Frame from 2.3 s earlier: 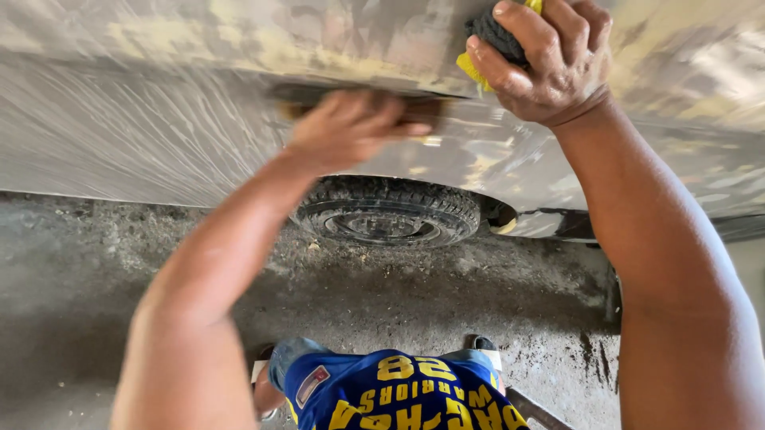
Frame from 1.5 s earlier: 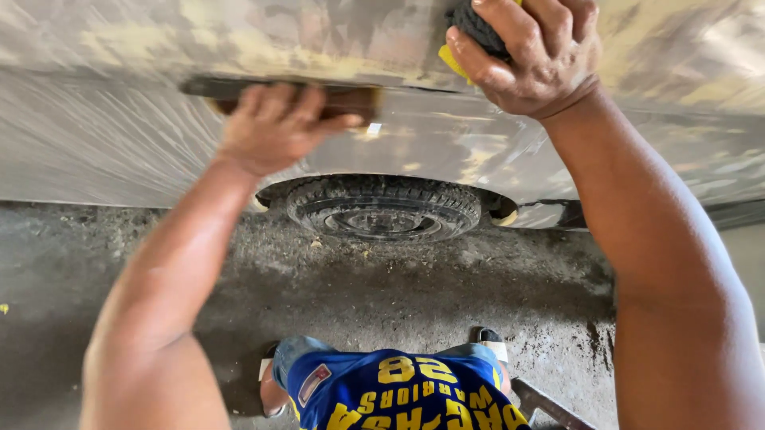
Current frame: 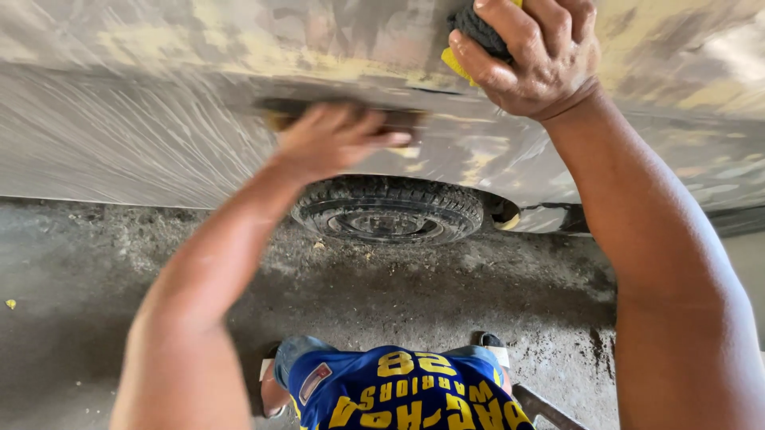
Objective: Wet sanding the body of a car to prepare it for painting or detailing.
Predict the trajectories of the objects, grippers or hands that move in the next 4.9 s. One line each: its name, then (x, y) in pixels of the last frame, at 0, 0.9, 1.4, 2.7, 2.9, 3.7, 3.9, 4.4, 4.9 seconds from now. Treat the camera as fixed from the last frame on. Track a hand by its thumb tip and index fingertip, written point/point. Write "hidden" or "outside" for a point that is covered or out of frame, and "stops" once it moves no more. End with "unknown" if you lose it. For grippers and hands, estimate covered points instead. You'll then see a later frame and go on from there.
long dark sanding block: (341, 122) (440, 119) (406, 114) (371, 145) (291, 133) (379, 166) (296, 153) (319, 163) (333, 172)
yellow and gray rag: (480, 36) (468, 44) (466, 42) (481, 45) (500, 45) (511, 44) (499, 50) (501, 50) (493, 46)
left hand: (355, 159)/(412, 138) (442, 159)/(481, 132) (402, 155)/(450, 133) (399, 165)/(427, 158) (328, 159)/(357, 144) (391, 176)/(419, 176) (336, 166)/(362, 172) (345, 169)/(376, 179) (362, 179)/(386, 186)
right hand: (480, 63)/(460, 50) (478, 66)/(459, 54) (476, 63)/(458, 54) (485, 64)/(468, 51) (502, 58)/(476, 48) (523, 54)/(495, 44) (512, 61)/(484, 51) (512, 58)/(488, 50) (502, 63)/(480, 54)

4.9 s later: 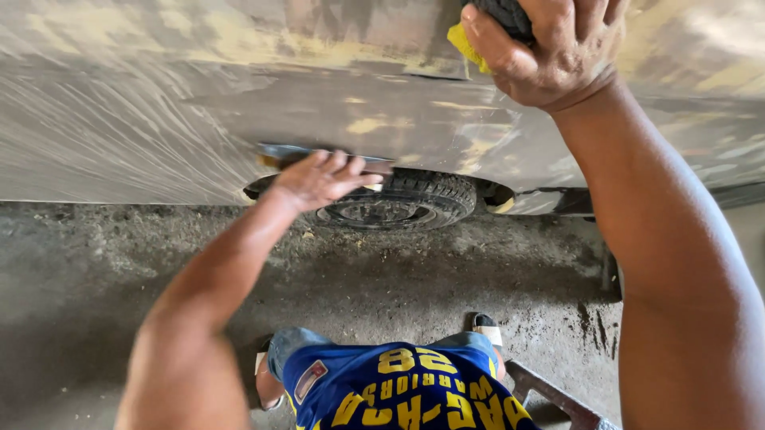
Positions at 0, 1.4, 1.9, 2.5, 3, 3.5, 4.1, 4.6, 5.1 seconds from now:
long dark sanding block: (325, 161) (400, 131) (349, 125) (367, 127) (345, 122) (312, 120) (387, 126) (365, 109) (311, 119)
yellow and gray rag: (490, 24) (426, 24) (412, 15) (369, 52) (374, 31) (377, 37) (419, 26) (430, 21) (433, 23)
left hand: (355, 168)/(380, 175) (430, 150)/(458, 139) (386, 145)/(409, 137) (406, 142)/(428, 133) (393, 150)/(411, 137) (362, 146)/(385, 135) (426, 141)/(450, 130) (400, 144)/(442, 127) (340, 141)/(382, 141)
right hand: (500, 43)/(477, 33) (417, 35)/(394, 28) (405, 35)/(378, 28) (369, 80)/(349, 66) (381, 58)/(352, 47) (383, 62)/(358, 47) (431, 42)/(408, 35) stops

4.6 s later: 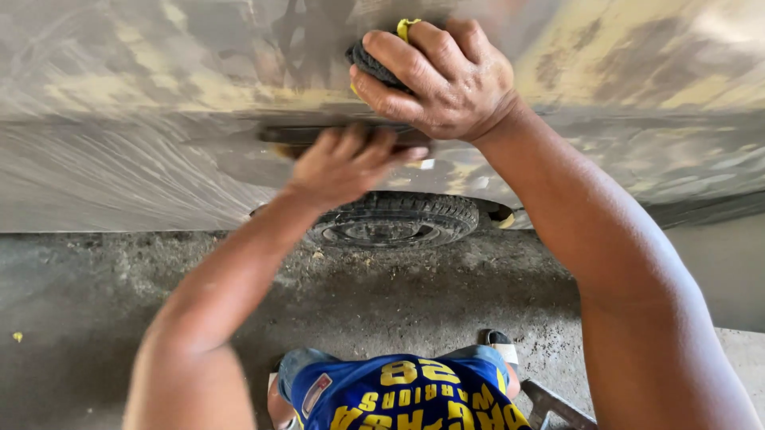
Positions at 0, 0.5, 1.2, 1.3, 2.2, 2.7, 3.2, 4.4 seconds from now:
long dark sanding block: (344, 140) (296, 152) (338, 140) (389, 161) (285, 145) (289, 172) (311, 185) (292, 171)
yellow and gray rag: (382, 62) (388, 63) (370, 56) (364, 58) (391, 59) (392, 58) (385, 63) (382, 59)
left hand: (383, 170)/(419, 151) (327, 170)/(367, 167) (374, 168)/(408, 154) (415, 172)/(443, 165) (315, 167)/(352, 157) (319, 182)/(353, 183) (340, 189)/(371, 194) (326, 185)/(355, 180)
right hand: (387, 80)/(364, 75) (390, 83)/(366, 73) (387, 72)/(366, 68) (385, 71)/(362, 69) (405, 80)/(380, 70) (412, 71)/(384, 64) (405, 79)/(377, 70) (394, 61)/(366, 66)

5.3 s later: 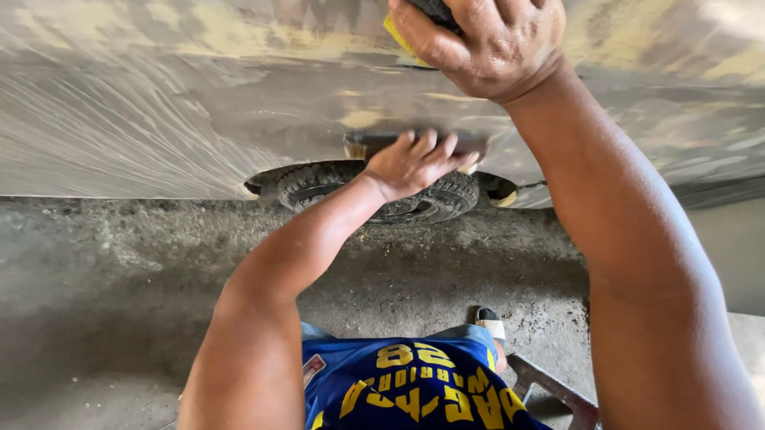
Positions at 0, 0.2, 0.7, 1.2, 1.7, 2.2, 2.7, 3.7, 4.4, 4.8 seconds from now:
long dark sanding block: (415, 149) (306, 153) (387, 164) (408, 119) (420, 105) (428, 108) (399, 117) (437, 260) (605, 413) outside
yellow and gray rag: (418, 19) (427, 25) (431, 21) (430, 23) (428, 23) (422, 24) (414, 24) (462, 235) outside outside
left hand: (438, 155)/(468, 153) (342, 165)/(370, 165) (405, 170)/(442, 174) (416, 144)/(457, 133) (429, 140)/(480, 121) (444, 137)/(496, 119) (431, 133)/(460, 125) (434, 227)/(451, 226) (640, 414)/(637, 420) outside
right hand: (435, 26)/(407, 19) (438, 28)/(413, 21) (444, 30)/(420, 24) (446, 35)/(422, 27) (445, 39)/(422, 27) (441, 39)/(417, 28) (422, 48)/(402, 30) (457, 230)/(474, 219) outside outside

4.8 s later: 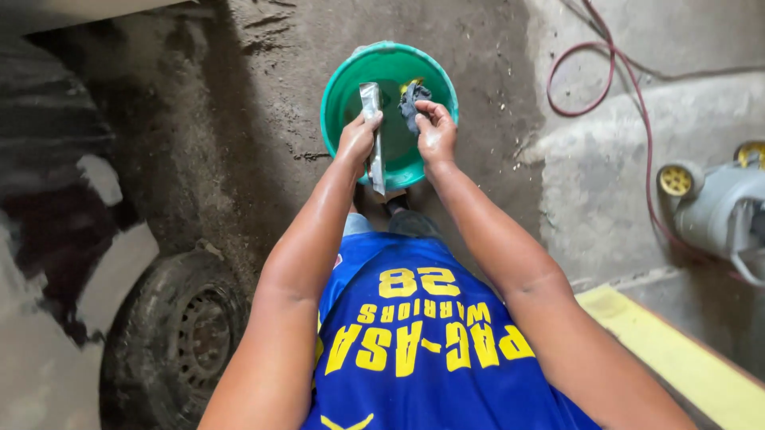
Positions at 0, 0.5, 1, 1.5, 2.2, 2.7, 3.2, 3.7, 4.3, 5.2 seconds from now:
long dark sanding block: (374, 137) (381, 136) (383, 131) (383, 134) (386, 140) (381, 118) (391, 131) (408, 122) (336, 155) (267, 222)
yellow and gray rag: (414, 102) (400, 109) (397, 120) (396, 109) (405, 116) (398, 102) (405, 126) (427, 109) (390, 142) (241, 230)
left hand: (379, 116)/(382, 113) (386, 118)/(354, 102) (390, 118)/(359, 109) (385, 118)/(352, 112) (384, 108)/(386, 116) (392, 118)/(356, 115) (393, 117)/(401, 123) (419, 96)/(416, 101) (334, 135)/(317, 115) (214, 211)/(244, 184)
right hand: (417, 117)/(416, 106) (408, 119)/(412, 107) (396, 122)/(403, 113) (396, 121)/(403, 109) (406, 102)/(414, 99) (395, 113)/(402, 91) (412, 127)/(407, 119) (436, 95)/(423, 96) (401, 137)/(410, 116) (222, 231)/(219, 204)

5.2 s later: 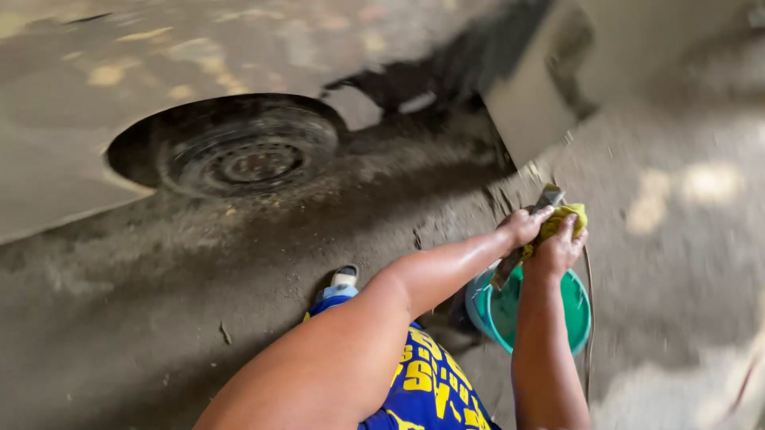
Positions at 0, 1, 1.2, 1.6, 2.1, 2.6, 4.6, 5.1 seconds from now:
long dark sanding block: (526, 236) outside outside outside outside outside (72, 69) (57, 60)
yellow and gray rag: (559, 227) hidden hidden outside outside outside hidden hidden
left hand: (548, 208)/(549, 220) outside outside outside outside outside (123, 69)/(124, 52) (107, 59)/(121, 52)

